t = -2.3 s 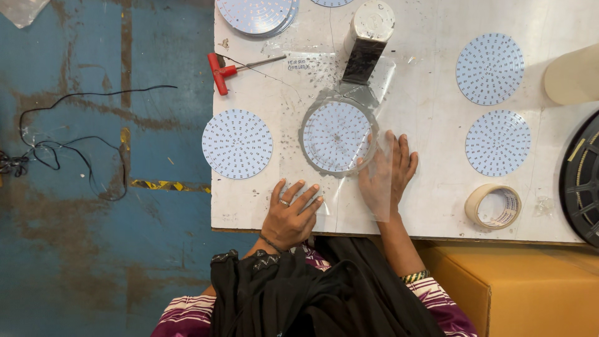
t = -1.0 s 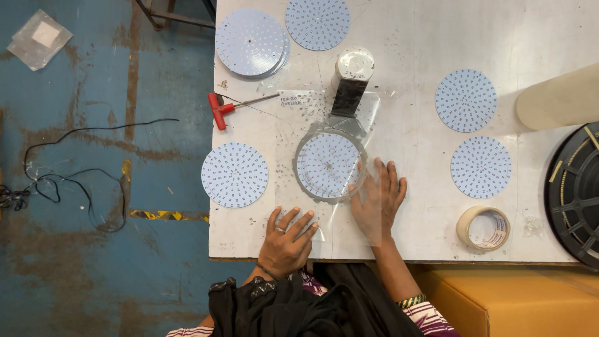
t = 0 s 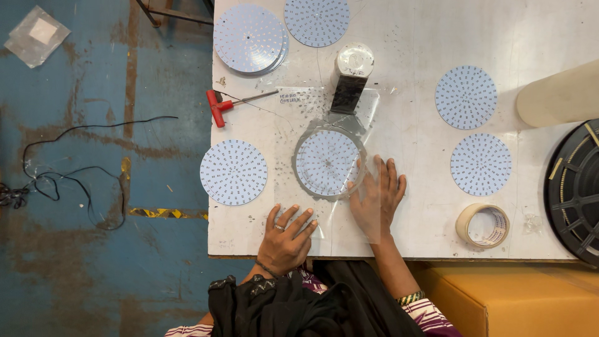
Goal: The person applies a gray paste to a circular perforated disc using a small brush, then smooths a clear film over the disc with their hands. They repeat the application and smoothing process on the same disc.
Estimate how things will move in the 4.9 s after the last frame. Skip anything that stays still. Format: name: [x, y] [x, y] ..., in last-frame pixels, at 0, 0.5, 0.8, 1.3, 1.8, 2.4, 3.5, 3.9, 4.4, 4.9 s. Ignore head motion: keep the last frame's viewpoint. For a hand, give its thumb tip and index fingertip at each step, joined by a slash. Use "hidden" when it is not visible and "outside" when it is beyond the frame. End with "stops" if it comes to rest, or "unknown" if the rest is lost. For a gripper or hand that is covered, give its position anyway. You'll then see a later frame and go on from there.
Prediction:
dark flat paste scraper: [348, 95] [348, 95] [348, 95] [348, 95] [348, 109] [377, 101] [310, 164] [324, 199] [311, 153] [340, 195]
left hand: [307, 238]/[314, 223] [308, 238]/[314, 224] [308, 238]/[314, 224] [317, 237]/[322, 222] [321, 233]/[324, 217] [323, 230]/[327, 217] stops
right hand: [351, 185]/[360, 162] [352, 185]/[363, 163] [385, 193]/[389, 170] [396, 172]/[411, 171] [358, 109]/[364, 85] [386, 99]/[389, 101] [331, 162]/[311, 158] [351, 201]/[336, 193] [337, 145]/[318, 147] [365, 198]/[348, 191]

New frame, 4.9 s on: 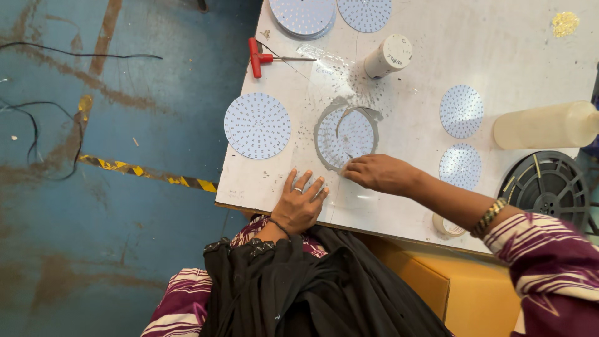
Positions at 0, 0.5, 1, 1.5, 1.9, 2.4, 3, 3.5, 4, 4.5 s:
dark flat paste scraper: [344, 170] [343, 119] [360, 161] [348, 118] [364, 148] [339, 170] [341, 162] [348, 121] [364, 120] [347, 111]
right hand: [360, 179]/[345, 171] [371, 120]/[345, 122] [374, 168]/[358, 155] [374, 132]/[357, 122] [379, 152]/[363, 149] [351, 173]/[337, 165] [361, 166]/[339, 161] [375, 129]/[350, 123] [378, 133]/[359, 122] [366, 112]/[343, 111]

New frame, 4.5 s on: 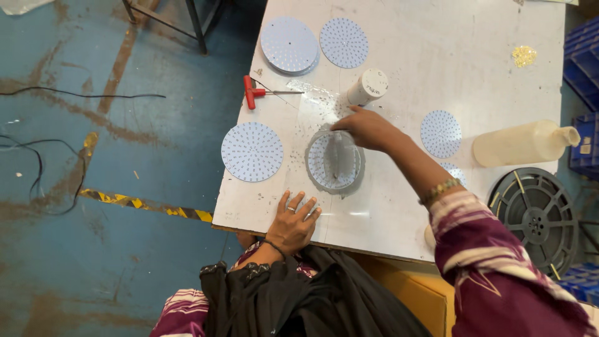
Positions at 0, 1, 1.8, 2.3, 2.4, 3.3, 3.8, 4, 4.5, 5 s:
dark flat paste scraper: [337, 132] [348, 148] [323, 189] [325, 136] [336, 141] [350, 140] [338, 192] [336, 167] [343, 178] [353, 117]
right hand: [353, 132]/[333, 132] [361, 154]/[347, 143] [337, 192]/[323, 189] [344, 129]/[326, 137] [351, 135]/[334, 144] [360, 148]/[347, 143] [349, 191]/[336, 192] [350, 164]/[334, 169] [357, 174]/[341, 178] [360, 121]/[357, 106]

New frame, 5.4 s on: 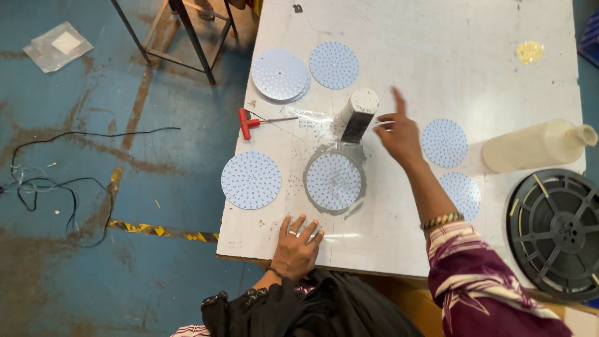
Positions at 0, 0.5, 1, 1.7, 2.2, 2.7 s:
clear plastic stencil film: [332, 180] [354, 163] [372, 162] [380, 175] [345, 174] [336, 183]
pale blue perforated disc: [333, 182] [333, 182] [357, 204] [388, 248] [387, 248] [432, 147]
left hand: [315, 244]/[321, 231] [354, 196]/[358, 188] [372, 182]/[377, 178] [374, 217]/[375, 212] [315, 248]/[318, 245] [271, 232]/[275, 222]
right hand: [377, 130]/[395, 92] [348, 220]/[345, 213] [335, 197]/[335, 179] [413, 288]/[405, 276] [406, 277]/[403, 272] [458, 172]/[455, 166]

